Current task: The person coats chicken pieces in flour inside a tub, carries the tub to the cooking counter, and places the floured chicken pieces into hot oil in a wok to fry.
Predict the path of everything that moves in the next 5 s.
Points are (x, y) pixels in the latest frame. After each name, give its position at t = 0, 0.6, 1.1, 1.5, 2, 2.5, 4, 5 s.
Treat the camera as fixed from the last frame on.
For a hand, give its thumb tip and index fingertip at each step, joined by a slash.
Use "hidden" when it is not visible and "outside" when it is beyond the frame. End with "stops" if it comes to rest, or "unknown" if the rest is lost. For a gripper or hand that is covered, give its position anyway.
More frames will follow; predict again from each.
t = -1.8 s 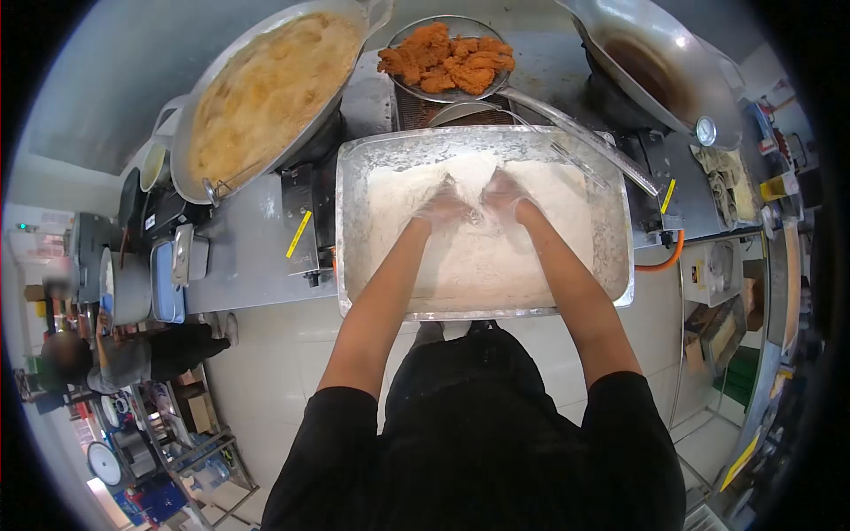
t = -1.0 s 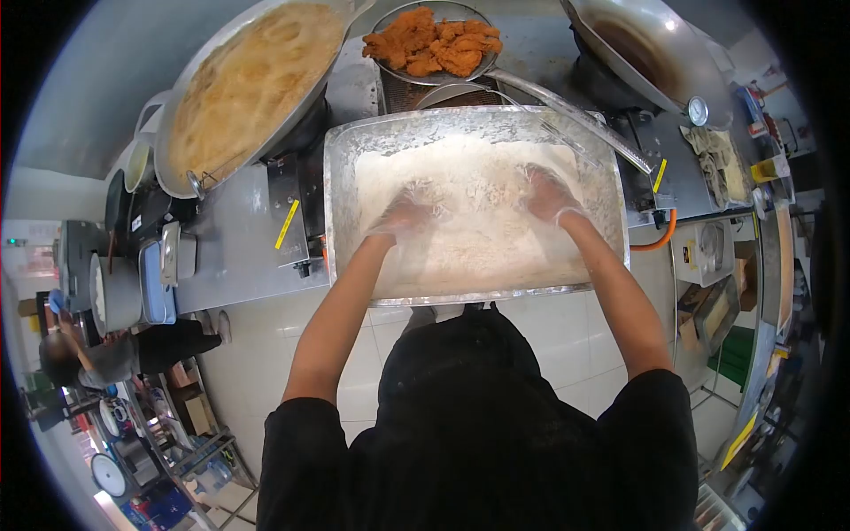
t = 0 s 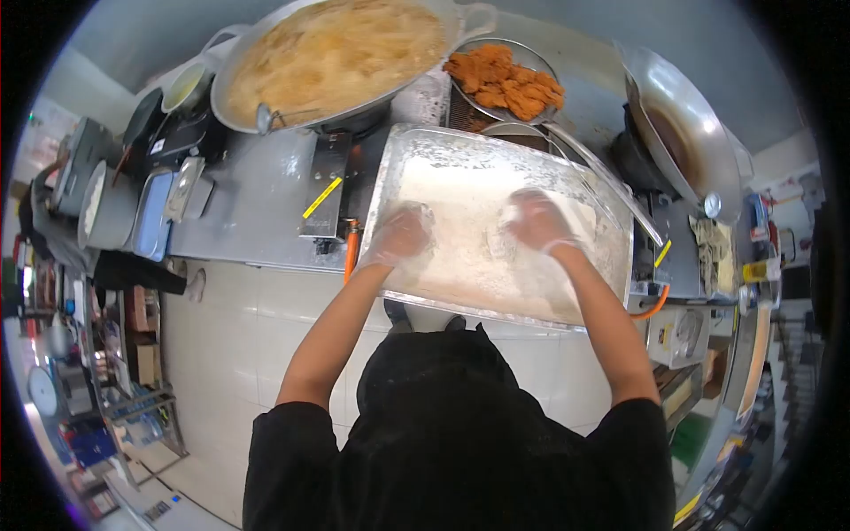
flour-coated chicken piece: (511, 228) (532, 209) (533, 213) (449, 65) (281, 25) hidden hidden hidden
left hand: (425, 235)/(422, 223) (436, 228)/(433, 226) (362, 214)/(359, 204) (309, 254)/(313, 253) (321, 250)/(311, 245) (296, 253)/(281, 248) (489, 282)/(486, 261) (468, 189)/(479, 196)
right hand: (516, 219)/(518, 200) (525, 216)/(534, 193) (531, 230)/(537, 203) (481, 29)/outside outside outside (506, 282)/(513, 268) (486, 280)/(482, 249)

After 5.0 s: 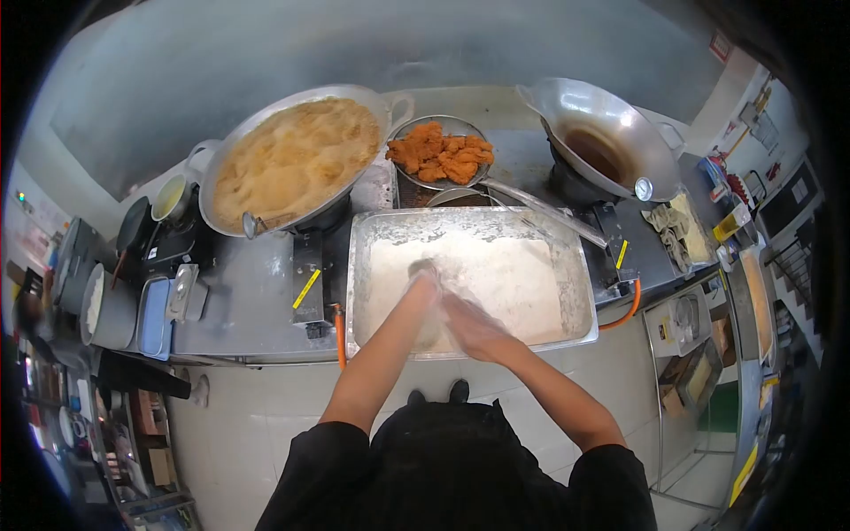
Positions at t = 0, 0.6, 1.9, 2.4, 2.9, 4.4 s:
metal tub of flour: (470, 281) (470, 281) (470, 281) (470, 288) (579, 386) (637, 352)
crumpled plastic gloves: hidden hidden (440, 262) (593, 312) (679, 403) (716, 325)
left hand: (426, 257)/(437, 260) (446, 271)/(446, 269) (424, 245)/(440, 254) (348, 307)/(332, 286) (510, 436)/(509, 417) (613, 406)/(606, 401)
right hand: (451, 323)/(441, 298) (497, 245)/(497, 230) (445, 276)/(451, 258) (590, 321)/(592, 307) (677, 407)/(677, 398) (717, 328)/(716, 324)

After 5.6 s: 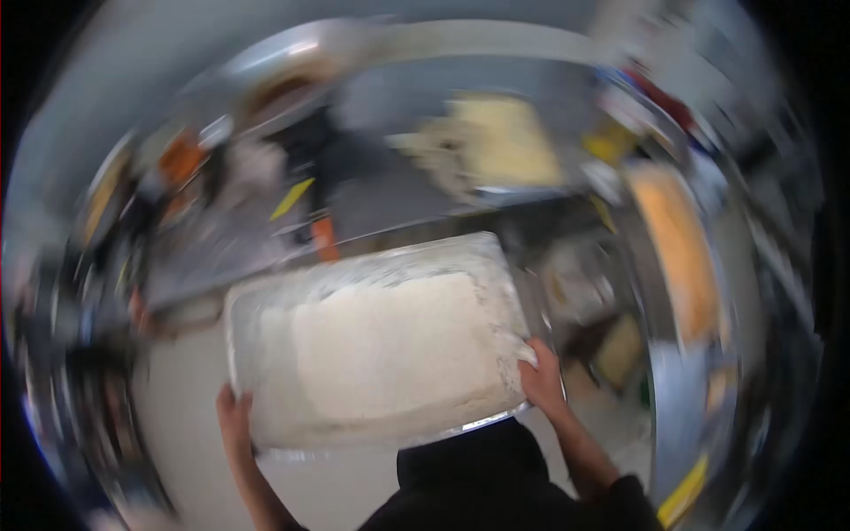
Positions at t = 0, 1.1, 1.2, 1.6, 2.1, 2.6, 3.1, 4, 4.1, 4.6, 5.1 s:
metal tub of flour: (380, 345) (690, 421) (690, 421) (690, 421) (690, 421) hidden hidden hidden hidden hidden hidden
small mesh skimmer: (251, 209) (251, 209) (251, 209) (251, 209) (251, 209) (251, 209) (251, 209) (266, 190) (265, 190) (257, 177) (248, 173)
crumpled plastic gloves: (523, 353) (705, 508) (714, 505) hidden hidden hidden hidden hidden hidden hidden hidden
left hand: (248, 399)/(243, 385) (713, 413)/(722, 401) (706, 419)/(715, 408) (592, 452)/(596, 439) outside (264, 523)/(259, 520) (258, 494)/(261, 493) (125, 300)/(131, 302) (126, 297)/(131, 299) (128, 297)/(132, 299) (127, 338)/(125, 339)
right hand: (522, 360)/(518, 346) (702, 512)/(704, 512) (711, 510)/(713, 510) (767, 408)/(774, 400) (630, 355)/(630, 345) (237, 316)/(243, 302) (164, 227)/(168, 229) (265, 246)/(271, 230) (263, 246)/(269, 231) (239, 237)/(245, 225) (207, 220)/(206, 203)

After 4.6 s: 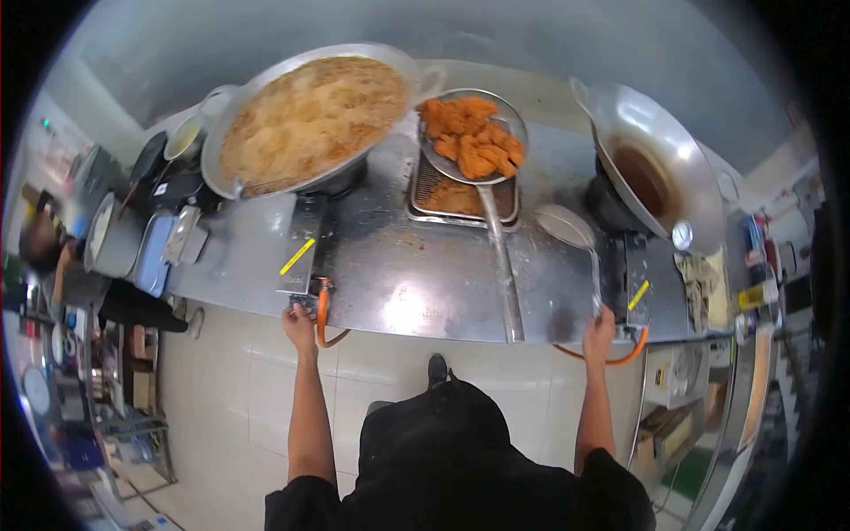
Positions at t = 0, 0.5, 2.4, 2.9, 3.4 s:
small mesh skimmer: (571, 232) (540, 211) (540, 211) (540, 211) hidden
left hand: (298, 303)/(299, 306) (275, 363)/(265, 360) unknown
right hand: (594, 318)/(601, 307) (568, 283)/(578, 265) unknown

